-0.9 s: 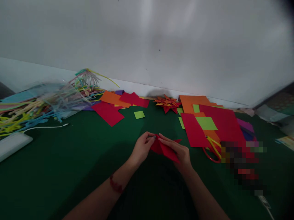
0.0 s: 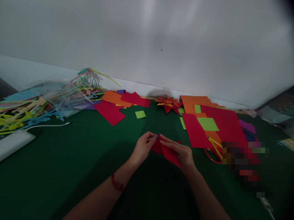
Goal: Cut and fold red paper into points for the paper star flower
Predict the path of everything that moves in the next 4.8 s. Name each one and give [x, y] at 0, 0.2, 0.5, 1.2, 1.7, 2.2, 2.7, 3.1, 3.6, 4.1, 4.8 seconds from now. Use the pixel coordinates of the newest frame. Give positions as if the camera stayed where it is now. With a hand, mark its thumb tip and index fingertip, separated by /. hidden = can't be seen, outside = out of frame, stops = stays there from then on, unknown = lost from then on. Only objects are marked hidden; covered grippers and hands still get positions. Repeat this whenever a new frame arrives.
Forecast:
right hand: [168, 150]/[161, 142] [169, 149]/[162, 142] [168, 150]/[160, 144] [167, 150]/[158, 145] [173, 140]/[169, 137] [166, 144]/[164, 146] [165, 145]/[164, 147] [161, 147]/[164, 147] [162, 147]/[165, 148] [163, 145]/[163, 147] [163, 144]/[166, 151]

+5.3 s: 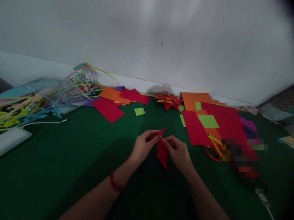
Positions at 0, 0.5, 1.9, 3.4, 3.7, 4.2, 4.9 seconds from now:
folded red paper piece: [162, 150] [161, 155] [165, 141] [169, 167] [167, 165] [168, 160] [166, 159]
left hand: [159, 136]/[161, 134] [158, 136]/[158, 140] [160, 139]/[158, 137] [167, 154]/[167, 155] [165, 151]/[162, 152] [164, 147]/[160, 149] [164, 151]/[161, 148]
right hand: [163, 141]/[162, 144] [162, 142]/[161, 146] [162, 138]/[162, 138] [165, 146]/[170, 153] [166, 144]/[170, 152] [165, 147]/[168, 154] [166, 143]/[167, 149]

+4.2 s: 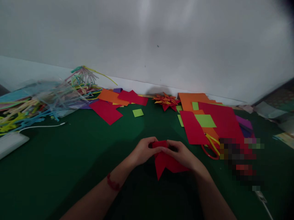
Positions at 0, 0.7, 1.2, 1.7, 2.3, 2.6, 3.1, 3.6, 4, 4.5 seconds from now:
folded red paper piece: [166, 160] [164, 159] [163, 154] [164, 153] [164, 151] [164, 150] [164, 151] [170, 144] [170, 142] [163, 149]
left hand: [162, 147]/[159, 149] [163, 151]/[160, 148] [161, 145]/[162, 145] [162, 145]/[160, 148] [164, 150]/[165, 145] [163, 149]/[165, 143] [163, 151]/[163, 153] [161, 144]/[159, 150] [159, 138]/[159, 154] [162, 145]/[160, 146]
right hand: [163, 147]/[166, 154] [164, 143]/[165, 149] [166, 138]/[168, 144] [167, 137]/[169, 142] [163, 140]/[164, 141] [161, 143]/[161, 138] [162, 142]/[162, 139] [169, 135]/[170, 133] [170, 134]/[171, 133] [166, 136]/[166, 140]

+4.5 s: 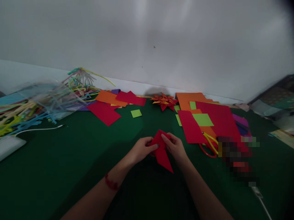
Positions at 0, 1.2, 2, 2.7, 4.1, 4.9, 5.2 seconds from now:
folded red paper piece: [161, 149] [155, 132] [158, 133] [157, 135] [154, 136] stops
left hand: [160, 144]/[158, 146] [153, 135]/[154, 137] [155, 138]/[155, 131] [159, 145]/[155, 125] [155, 138]/[154, 133] [156, 140]/[155, 133] [155, 138]/[152, 131]
right hand: [164, 135]/[164, 140] [158, 142]/[157, 139] [166, 132]/[164, 134] [167, 133]/[165, 134] [160, 138]/[157, 135] stops

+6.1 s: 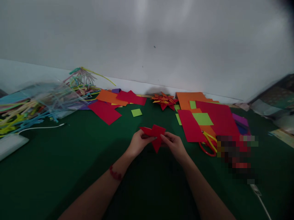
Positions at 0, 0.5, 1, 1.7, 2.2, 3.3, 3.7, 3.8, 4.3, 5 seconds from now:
folded red paper piece: [155, 135] [154, 134] [154, 134] [155, 135] [156, 137] [154, 138] [154, 140] [154, 140] [155, 142] [153, 138]
left hand: [156, 137]/[154, 133] [154, 134]/[152, 129] [153, 134]/[151, 130] [156, 136]/[153, 131] [157, 136]/[155, 134] [157, 137]/[155, 138] [155, 135]/[155, 138] [155, 136]/[156, 138] [157, 138]/[159, 138] [155, 135]/[156, 137]
right hand: [162, 136]/[158, 134] [161, 137]/[157, 137] [161, 137]/[157, 136] [158, 139]/[159, 134] [160, 140]/[160, 135] [157, 141]/[153, 138] [157, 142]/[153, 141] [158, 140]/[156, 143] [162, 135]/[162, 142] [157, 140]/[155, 139]

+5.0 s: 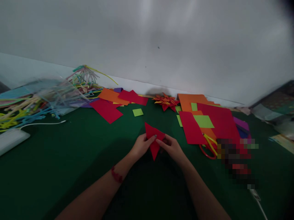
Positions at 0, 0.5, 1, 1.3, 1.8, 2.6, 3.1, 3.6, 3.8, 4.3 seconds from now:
folded red paper piece: [154, 139] [157, 138] [155, 137] [155, 137] [157, 139] [155, 143] [159, 137] [161, 140] [159, 137] [158, 135]
left hand: [157, 136]/[157, 138] [158, 135]/[160, 144] [158, 138]/[158, 142] [158, 138]/[159, 141] [161, 145]/[161, 145] [154, 132]/[154, 136] [156, 134]/[157, 133] [153, 139]/[158, 136] [152, 138]/[159, 136] [157, 137]/[159, 134]
right hand: [158, 141]/[156, 140] [160, 141]/[158, 142] [159, 141]/[157, 145] [161, 138]/[158, 144] [160, 140]/[159, 144] [158, 143]/[156, 146] [161, 138]/[160, 141] [168, 136]/[162, 128] [171, 133]/[161, 127] [164, 136]/[164, 125]

